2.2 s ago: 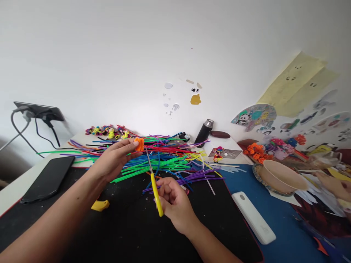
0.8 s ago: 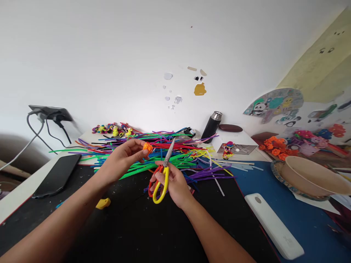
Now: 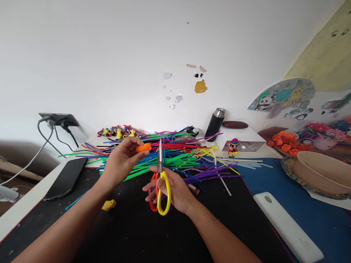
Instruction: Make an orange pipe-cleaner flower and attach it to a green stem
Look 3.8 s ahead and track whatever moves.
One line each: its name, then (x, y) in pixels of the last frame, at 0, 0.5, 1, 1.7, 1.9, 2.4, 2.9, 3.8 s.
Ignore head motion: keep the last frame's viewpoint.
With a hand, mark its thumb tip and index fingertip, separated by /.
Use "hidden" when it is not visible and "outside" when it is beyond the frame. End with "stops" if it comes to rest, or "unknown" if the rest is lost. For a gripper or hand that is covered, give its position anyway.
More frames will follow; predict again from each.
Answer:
orange pipe-cleaner flower: (144, 148) (146, 150) (150, 148) (151, 151) (152, 152) (153, 154) stops
scissors with yellow and red handles: (161, 180) (161, 181) (163, 180) (164, 181) (164, 181) (164, 182) (163, 183) (170, 174)
left hand: (152, 152)/(142, 146) (154, 155)/(144, 149) (149, 147)/(145, 147) (155, 156)/(149, 148) (157, 157)/(151, 149) (159, 159)/(153, 152) (161, 159)/(154, 154) (154, 148)/(155, 153)
right hand: (157, 179)/(149, 169) (156, 176)/(149, 171) (154, 173)/(149, 177) (151, 176)/(151, 175) (150, 176)/(151, 175) (152, 176)/(155, 182) (154, 178)/(154, 183) (172, 166)/(156, 167)

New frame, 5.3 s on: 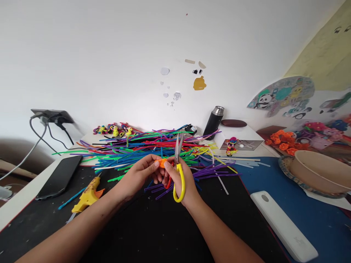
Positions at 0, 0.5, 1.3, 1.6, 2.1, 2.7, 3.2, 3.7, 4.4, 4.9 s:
orange pipe-cleaner flower: (162, 163) (163, 165) (160, 164) (153, 152) (149, 149) (154, 153) (152, 155) (152, 154) (153, 156) (154, 157)
scissors with yellow and red handles: (177, 170) (177, 171) (176, 171) (174, 172) (164, 180) (163, 182) (162, 182) (161, 182) (159, 186) (171, 175)
left hand: (163, 160)/(163, 165) (164, 161)/(164, 168) (164, 163)/(162, 164) (151, 149)/(150, 154) (149, 147)/(147, 153) (156, 152)/(149, 154) (155, 153)/(148, 155) (154, 153)/(146, 154) (158, 155)/(147, 156) (155, 150)/(151, 159)
right hand: (163, 160)/(166, 163) (164, 160)/(166, 164) (163, 160)/(166, 165) (166, 158)/(162, 164) (151, 172)/(152, 177) (147, 175)/(150, 179) (148, 176)/(152, 179) (148, 177)/(152, 181) (141, 183)/(147, 184) (159, 162)/(158, 171)

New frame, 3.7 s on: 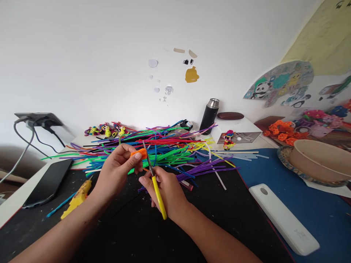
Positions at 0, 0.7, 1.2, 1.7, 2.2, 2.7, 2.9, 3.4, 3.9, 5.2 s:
orange pipe-cleaner flower: (141, 153) (142, 156) (144, 156) (152, 162) (150, 162) (139, 150) (136, 149) (138, 153) stops
scissors with yellow and red handles: (154, 182) (153, 187) (163, 174) (165, 172) (165, 172) (157, 178) (156, 178) (154, 181) (154, 183) (160, 177)
left hand: (142, 153)/(136, 154) (146, 155)/(136, 156) (143, 149)/(141, 159) (152, 160)/(155, 165) (153, 164)/(153, 165) (138, 147)/(138, 154) (135, 146)/(136, 151) (138, 148)/(133, 158) (142, 151)/(136, 159) (145, 156)/(141, 150)
right hand: (138, 178)/(145, 182) (132, 185)/(140, 186) (148, 162)/(150, 171) (151, 161)/(154, 169) (149, 162)/(153, 170) (145, 168)/(141, 171) (145, 173)/(140, 169) (138, 177)/(140, 174) (136, 181)/(141, 177) (149, 165)/(146, 174)

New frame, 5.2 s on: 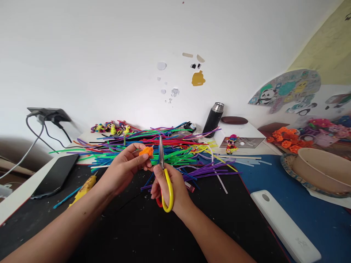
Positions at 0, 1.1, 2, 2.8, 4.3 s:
scissors with yellow and red handles: (163, 177) (158, 182) (158, 183) (157, 184) (155, 187)
right hand: (154, 164)/(150, 173) (143, 175)/(144, 174) (141, 175)/(147, 183) (144, 177)/(146, 182) (136, 182)/(146, 189)

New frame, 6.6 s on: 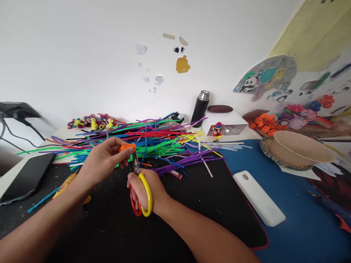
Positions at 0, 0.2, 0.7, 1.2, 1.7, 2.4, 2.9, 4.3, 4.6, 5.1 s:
scissors with yellow and red handles: (139, 182) (139, 182) (138, 180) (144, 175) (142, 177) (144, 179) (144, 175) (144, 178) (144, 177) (146, 174)
left hand: (141, 149)/(128, 151) (139, 148)/(128, 150) (138, 148)/(127, 150) (127, 140)/(122, 143) (135, 146)/(131, 146) (143, 154)/(133, 153) (129, 141)/(125, 145) (141, 150)/(132, 150) (141, 149)/(131, 151) (133, 143)/(128, 150)
right hand: (125, 175)/(127, 186) (124, 174)/(125, 185) (117, 170)/(123, 182) (130, 163)/(131, 175) (125, 168)/(129, 177) (126, 168)/(133, 182) (129, 163)/(129, 176) (126, 166)/(131, 180) (126, 165)/(132, 179) (133, 162)/(134, 177)

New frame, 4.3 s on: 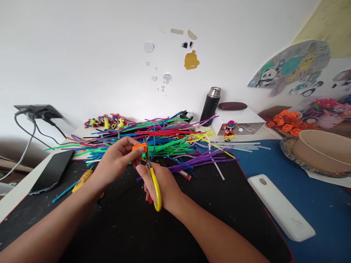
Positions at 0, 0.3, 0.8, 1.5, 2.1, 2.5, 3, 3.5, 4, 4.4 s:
orange pipe-cleaner flower: (140, 148) (141, 148) (141, 145) (139, 142) (144, 152) (146, 154) (148, 155) (148, 156) stops
scissors with yellow and red handles: (152, 177) (152, 176) (154, 173) (151, 173) (163, 162) (162, 162) stops
left hand: (149, 149)/(140, 149) (149, 148)/(139, 150) (142, 142)/(137, 148) (139, 142)/(137, 145) (146, 151)/(144, 149) (151, 156)/(148, 153) (150, 153)/(149, 153) (150, 155)/(147, 152) (151, 156)/(149, 156) (149, 153)/(149, 154)
right hand: (135, 164)/(140, 178) (135, 164)/(140, 178) (141, 161)/(143, 176) (140, 160)/(137, 173) (150, 149)/(150, 159) (149, 150)/(150, 162) (148, 151)/(149, 166) (150, 149)/(150, 167) (151, 148)/(151, 168) (153, 148)/(150, 170)

